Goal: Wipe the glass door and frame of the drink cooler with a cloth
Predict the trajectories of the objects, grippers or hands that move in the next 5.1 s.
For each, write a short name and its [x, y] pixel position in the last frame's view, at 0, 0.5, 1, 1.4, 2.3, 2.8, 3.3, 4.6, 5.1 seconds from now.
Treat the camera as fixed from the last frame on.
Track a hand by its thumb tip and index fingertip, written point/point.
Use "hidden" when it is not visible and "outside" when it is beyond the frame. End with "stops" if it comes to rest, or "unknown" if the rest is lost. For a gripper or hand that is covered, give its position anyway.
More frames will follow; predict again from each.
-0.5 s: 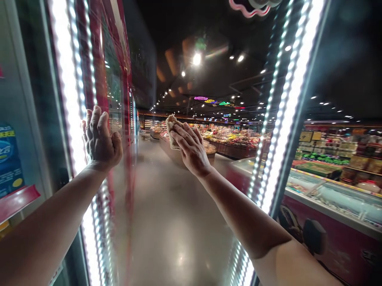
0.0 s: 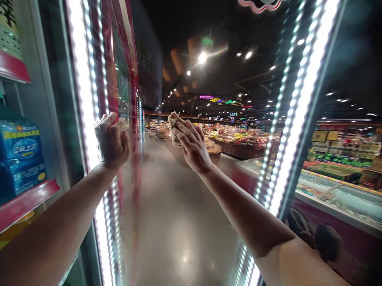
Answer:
beige cleaning cloth: [176, 129] [162, 136] [155, 130] [143, 127] [121, 126] [109, 123] [106, 134] [142, 144] [159, 138]
left hand: [127, 133]/[123, 120] [114, 139]/[123, 122] [128, 149]/[121, 121] [127, 160]/[121, 120] [130, 155]/[93, 114] unknown
right hand: [182, 142]/[170, 131] [170, 145]/[158, 135] [161, 140]/[148, 129] [151, 139]/[135, 129] [122, 138]/[110, 128] [111, 138]/[101, 129] [104, 144]/[94, 137] [148, 155]/[135, 145] [164, 153]/[152, 143]

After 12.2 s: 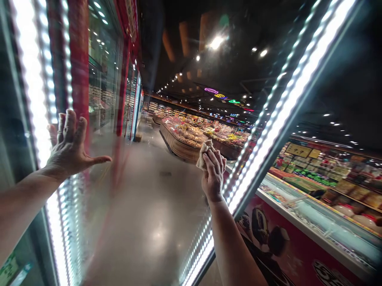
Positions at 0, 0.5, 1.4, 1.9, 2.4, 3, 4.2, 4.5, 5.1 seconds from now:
beige cleaning cloth: [205, 155] [195, 151] [172, 142] [168, 139] [160, 138] [151, 138] [125, 133] [118, 133] [100, 130]
left hand: [111, 159]/[80, 114] [108, 160]/[81, 117] [109, 163]/[81, 120] [109, 159]/[85, 120] [108, 161]/[83, 120] [107, 159]/[82, 120] [101, 160]/[76, 128] [104, 165]/[74, 129] [101, 167]/[62, 137]
right hand: [206, 164]/[203, 152] [197, 162]/[193, 148] [174, 156]/[168, 143] [170, 152]/[163, 139] [163, 151]/[154, 136] [154, 150]/[143, 136] [132, 145]/[118, 133] [125, 145]/[109, 132] [107, 142]/[90, 129]

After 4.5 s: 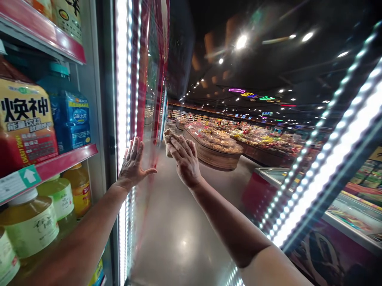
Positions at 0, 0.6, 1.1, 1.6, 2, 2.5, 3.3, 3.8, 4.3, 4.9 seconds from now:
beige cleaning cloth: [171, 143] [159, 141] [151, 139] [146, 135] [140, 136] [132, 136] [130, 142] [143, 144] [159, 155] [180, 159]
left hand: [157, 170]/[140, 141] [156, 171]/[133, 148] [152, 177]/[133, 151] [147, 177]/[133, 152] [147, 174]/[134, 152] [147, 173]/[130, 155] [147, 172]/[121, 152] [149, 172]/[125, 152] [148, 172]/[130, 153] [149, 174]/[133, 155]
right hand: [176, 153]/[165, 143] [164, 151]/[153, 141] [157, 151]/[145, 141] [149, 146]/[140, 137] [142, 145]/[134, 137] [132, 147]/[126, 140] [131, 152]/[127, 146] [146, 158]/[139, 150] [162, 166]/[155, 156] [184, 172]/[178, 161]

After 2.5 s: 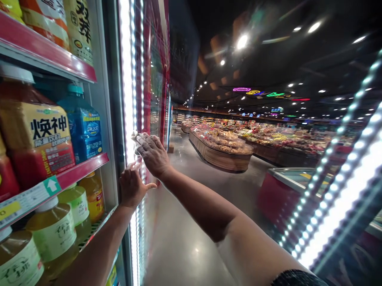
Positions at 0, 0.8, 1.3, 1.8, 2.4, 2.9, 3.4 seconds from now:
beige cleaning cloth: [140, 144] [138, 149] [150, 151] [165, 161] [186, 164] [210, 160] [220, 163]
left hand: [155, 179]/[138, 161] [155, 178]/[130, 159] [157, 178]/[134, 159] [156, 178]/[138, 160] [157, 179]/[142, 162] [163, 185]/[147, 161] [171, 186]/[145, 162]
right hand: [140, 154]/[134, 147] [139, 158]/[135, 153] [153, 164]/[146, 157] [169, 171]/[162, 161] [191, 176]/[184, 165] [213, 176]/[206, 163] [223, 177]/[217, 165]

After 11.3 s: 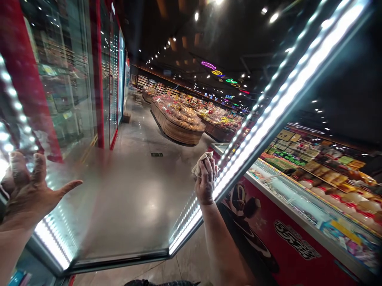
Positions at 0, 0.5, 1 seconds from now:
beige cleaning cloth: [202, 164] [191, 166] [185, 165]
right hand: [199, 174]/[198, 163] [191, 174]/[187, 163] [185, 171]/[180, 160]

